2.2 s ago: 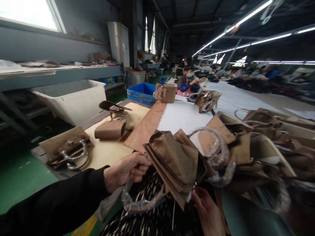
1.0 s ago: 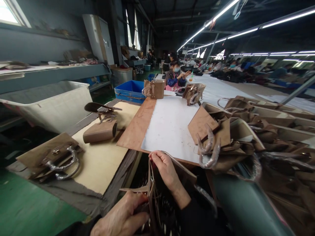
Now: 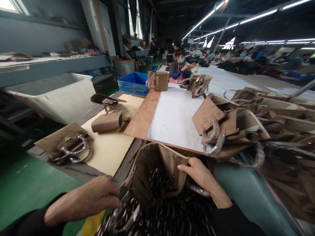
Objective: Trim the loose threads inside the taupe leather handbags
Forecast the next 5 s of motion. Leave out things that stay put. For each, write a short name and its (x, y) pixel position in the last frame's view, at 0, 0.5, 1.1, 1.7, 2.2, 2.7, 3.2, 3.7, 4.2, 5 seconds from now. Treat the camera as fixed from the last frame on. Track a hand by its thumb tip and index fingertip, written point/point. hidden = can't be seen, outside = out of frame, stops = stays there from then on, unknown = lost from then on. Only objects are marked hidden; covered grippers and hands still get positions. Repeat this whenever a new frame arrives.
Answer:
taupe leather handbag: (157, 176) (157, 178) (157, 184) stops
left hand: (122, 200)/(116, 206) (149, 157)/(160, 149) (149, 168)/(155, 166) (153, 163)/(156, 163) (154, 164)/(158, 164) (154, 162)/(157, 162) (150, 160)/(154, 157) (150, 157)/(152, 156) (146, 155)/(149, 156) (150, 157)/(153, 160)
right hand: (180, 166)/(181, 169) (183, 175)/(178, 176) (181, 177)/(177, 175) (177, 171)/(178, 160) (177, 166)/(176, 166) (170, 162)/(169, 161) (170, 162)/(170, 164) (167, 160)/(168, 161) (169, 164)/(172, 169) (161, 157)/(163, 162)

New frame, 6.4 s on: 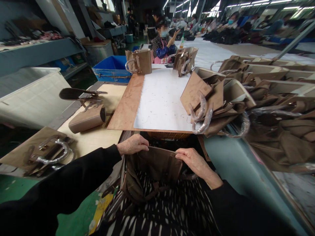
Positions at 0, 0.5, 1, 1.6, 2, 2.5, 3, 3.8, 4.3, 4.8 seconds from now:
taupe leather handbag: (152, 174) (151, 175) (152, 177) (153, 179) (153, 179) (152, 178) (143, 176) (157, 158) (157, 156) (156, 168)
left hand: (149, 149)/(144, 152) (150, 151)/(146, 155) (153, 153)/(147, 157) (154, 155)/(148, 158) (153, 155)/(150, 159) (154, 149)/(151, 152) (133, 132)/(138, 140) (133, 149)/(135, 139) (137, 135)/(141, 129) (138, 151)/(142, 146)
right hand: (177, 155)/(176, 161) (167, 153)/(173, 162) (163, 156)/(168, 162) (160, 158)/(163, 162) (157, 159)/(161, 164) (152, 158)/(154, 159) (138, 150)/(136, 147) (160, 126)/(159, 128) (164, 132)/(167, 134) (163, 147)/(164, 149)

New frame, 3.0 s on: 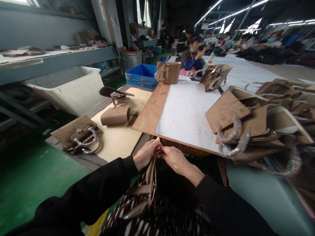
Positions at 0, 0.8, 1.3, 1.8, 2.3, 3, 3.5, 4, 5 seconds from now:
taupe leather handbag: (162, 184) (180, 170) (178, 168) (175, 179) (173, 182) (175, 183) stops
left hand: (160, 138)/(162, 146) (160, 154)/(162, 145) (162, 141)/(165, 136) (159, 157)/(163, 153) (171, 152)/(170, 154) (184, 157)/(185, 158) (178, 159)/(180, 160) (180, 166)/(179, 168) (183, 166)/(183, 166)
right hand: (160, 155)/(158, 153) (185, 138)/(182, 140) (189, 145)/(192, 148) (185, 160)/(185, 162) (184, 165)/(189, 169) (186, 170)/(184, 168) (186, 171)/(184, 168) (185, 171)/(185, 169) (189, 172)/(185, 168)

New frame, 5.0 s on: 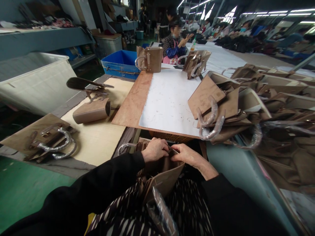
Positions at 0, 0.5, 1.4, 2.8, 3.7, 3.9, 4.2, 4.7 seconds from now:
left hand: (167, 155)/(168, 155) (167, 161)/(167, 160) (168, 150)/(169, 151) (169, 149)/(167, 148) (167, 148)/(169, 148) (160, 150)/(164, 145) (155, 148)/(157, 145) (157, 149)/(158, 147)
right hand: (172, 160)/(169, 157) (173, 162)/(172, 160) (172, 155)/(175, 160) (173, 154)/(177, 160) (169, 151)/(168, 150) (171, 151)/(171, 154) stops

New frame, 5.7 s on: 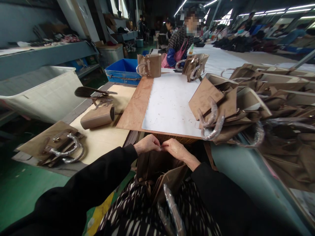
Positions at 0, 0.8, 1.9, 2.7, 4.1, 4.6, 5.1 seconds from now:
taupe leather handbag: (160, 173) (160, 174) (160, 176) (164, 173) hidden (165, 158) (160, 167)
left hand: (160, 150)/(160, 150) (151, 148)/(151, 150) (150, 150)/(150, 152) (152, 150)/(153, 150) (212, 167)/(215, 166) (146, 139)/(147, 137) (138, 147)/(141, 146)
right hand: (162, 149)/(161, 152) (158, 149)/(159, 154) (151, 150)/(155, 155) (182, 156)/(187, 163) unknown

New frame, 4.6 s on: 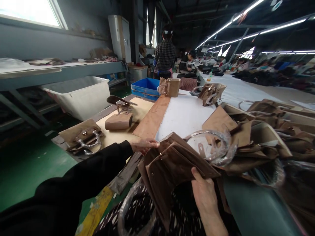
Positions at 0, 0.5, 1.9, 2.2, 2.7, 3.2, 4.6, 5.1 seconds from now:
taupe leather handbag: (173, 172) (166, 181) (165, 189) stops
left hand: (159, 149)/(159, 148) (150, 155)/(152, 155) (167, 166)/(173, 166) (175, 179)/(181, 181) (172, 185)/(171, 187) (173, 180)/(187, 185) (173, 178)/(180, 183) (173, 181)/(178, 191)
right hand: (194, 167)/(192, 161) (183, 201)/(180, 194) (184, 196)/(183, 194) (184, 195)/(183, 193) (185, 192)/(181, 188) (185, 191)/(180, 185) (181, 187)/(181, 185) (180, 188)/(180, 183)

